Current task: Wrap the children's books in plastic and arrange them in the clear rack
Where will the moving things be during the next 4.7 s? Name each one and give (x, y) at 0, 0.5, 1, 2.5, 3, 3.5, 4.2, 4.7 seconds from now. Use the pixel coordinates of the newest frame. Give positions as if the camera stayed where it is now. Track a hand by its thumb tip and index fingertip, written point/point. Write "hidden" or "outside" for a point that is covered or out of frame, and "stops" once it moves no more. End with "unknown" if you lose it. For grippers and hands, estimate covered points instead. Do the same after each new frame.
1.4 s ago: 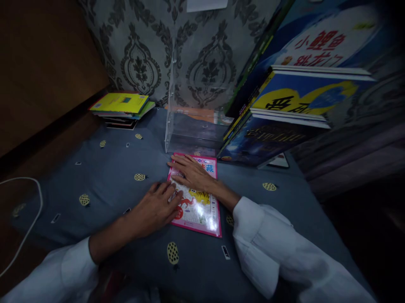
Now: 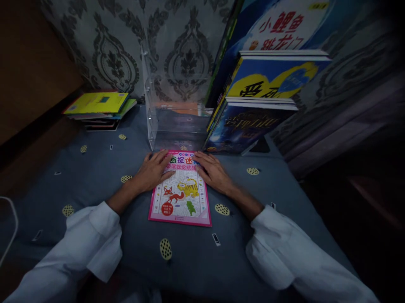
right hand: (196, 167)/(189, 158) (196, 169)/(191, 159) (196, 170)/(192, 159) (196, 221)/(190, 185) (197, 223)/(190, 185) (199, 228)/(190, 185) (196, 226)/(200, 170) (198, 224)/(196, 175)

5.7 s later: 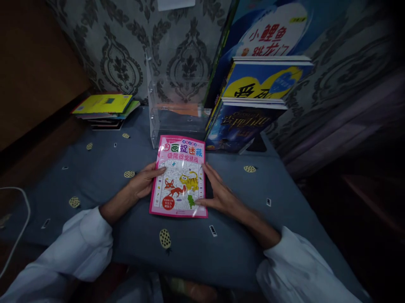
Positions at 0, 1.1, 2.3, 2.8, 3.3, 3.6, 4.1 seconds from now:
pink picture puzzle book: (180, 175) (194, 177) (201, 185) (194, 180) (197, 181) (200, 174) (193, 174)
left hand: (168, 170)/(171, 165) (166, 159)/(178, 150) (170, 167)/(187, 165) (171, 172)/(185, 169) (168, 171)/(183, 168) (164, 167)/(182, 166) (163, 163)/(180, 162)
right hand: (195, 202)/(201, 163) (210, 180)/(198, 165) (200, 182)/(193, 181) unknown

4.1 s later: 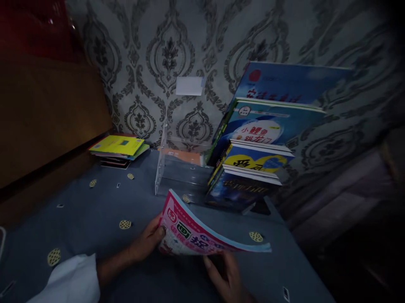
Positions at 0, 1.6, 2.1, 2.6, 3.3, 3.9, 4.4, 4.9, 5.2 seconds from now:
pink picture puzzle book: (193, 239) (204, 75) (193, 85) (194, 94) (194, 108) stops
left hand: (164, 225)/(180, 220) (180, 92)/(180, 83) (179, 101)/(175, 95) (178, 104)/(175, 101) (181, 96)/(175, 110) (180, 90)/(176, 110) (179, 87)/(174, 113) (179, 88)/(178, 114) (179, 90)/(179, 111)

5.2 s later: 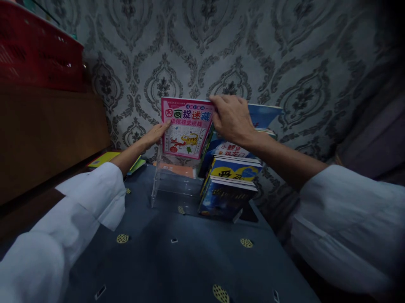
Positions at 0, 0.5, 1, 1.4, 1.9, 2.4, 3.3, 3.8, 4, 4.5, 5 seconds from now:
yellow book with red spine: (110, 159) (110, 159) (110, 159) (110, 159) (110, 159) (116, 160) (115, 188) (116, 213) (116, 221) (116, 224) (134, 268)
left hand: (172, 118)/(173, 132) (173, 117)/(174, 130) (173, 119)/(175, 130) (174, 121)/(174, 127) (159, 134)/(159, 133) (132, 169)/(127, 163) (111, 216)/(119, 203) (115, 248)/(119, 230) (112, 267)/(117, 239) (106, 214)/(103, 204) (128, 246)/(130, 225)
right hand: (214, 113)/(206, 100) (213, 114)/(207, 97) (215, 118)/(211, 99) (216, 124)/(213, 100) (217, 139)/(210, 113) (196, 238)/(183, 227) (186, 249)/(177, 243) stops

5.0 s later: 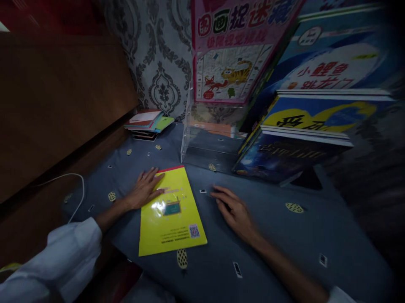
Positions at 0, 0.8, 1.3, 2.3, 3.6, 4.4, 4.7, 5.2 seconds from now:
yellow book with red spine: (169, 205) (221, 216) (217, 215) stops
left hand: (163, 190)/(164, 176) (211, 191)/(212, 179) (202, 180)/(203, 178) (200, 182)/(205, 178) (218, 187)/(220, 183) (232, 194)/(244, 193) (234, 193)/(246, 189) (235, 193)/(243, 186)
right hand: (218, 200)/(208, 195) (233, 194)/(227, 186) (228, 197)/(224, 185) (220, 194)/(223, 179) (248, 186)/(240, 176) (251, 183)/(245, 173) (253, 183)/(246, 172) (247, 193)/(236, 178)

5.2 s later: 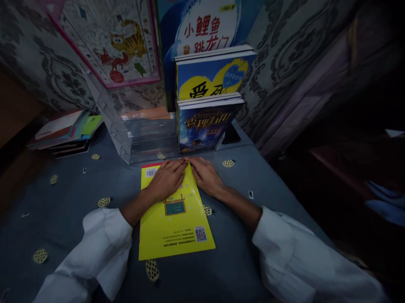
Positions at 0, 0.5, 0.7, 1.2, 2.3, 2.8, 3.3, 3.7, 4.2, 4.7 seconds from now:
yellow book with red spine: (173, 205) (173, 204) (173, 204) (173, 204) (172, 205) (172, 205) (171, 200) (170, 197) stops
left hand: (184, 174)/(188, 164) (183, 174)/(188, 165) (184, 174)/(187, 164) (183, 175)/(190, 166) (187, 188)/(196, 181) (188, 192)/(197, 185) (184, 186)/(196, 180) (183, 182)/(194, 177) (185, 193)/(195, 186) (187, 201)/(198, 194)
right hand: (193, 168)/(180, 159) (191, 179)/(183, 165) (189, 185)/(183, 169) (191, 192)/(185, 175) (197, 208)/(186, 192) (199, 244)/(188, 206) (200, 243)/(188, 209) (199, 239)/(187, 209) (198, 239)/(187, 209) (197, 240)/(188, 214)

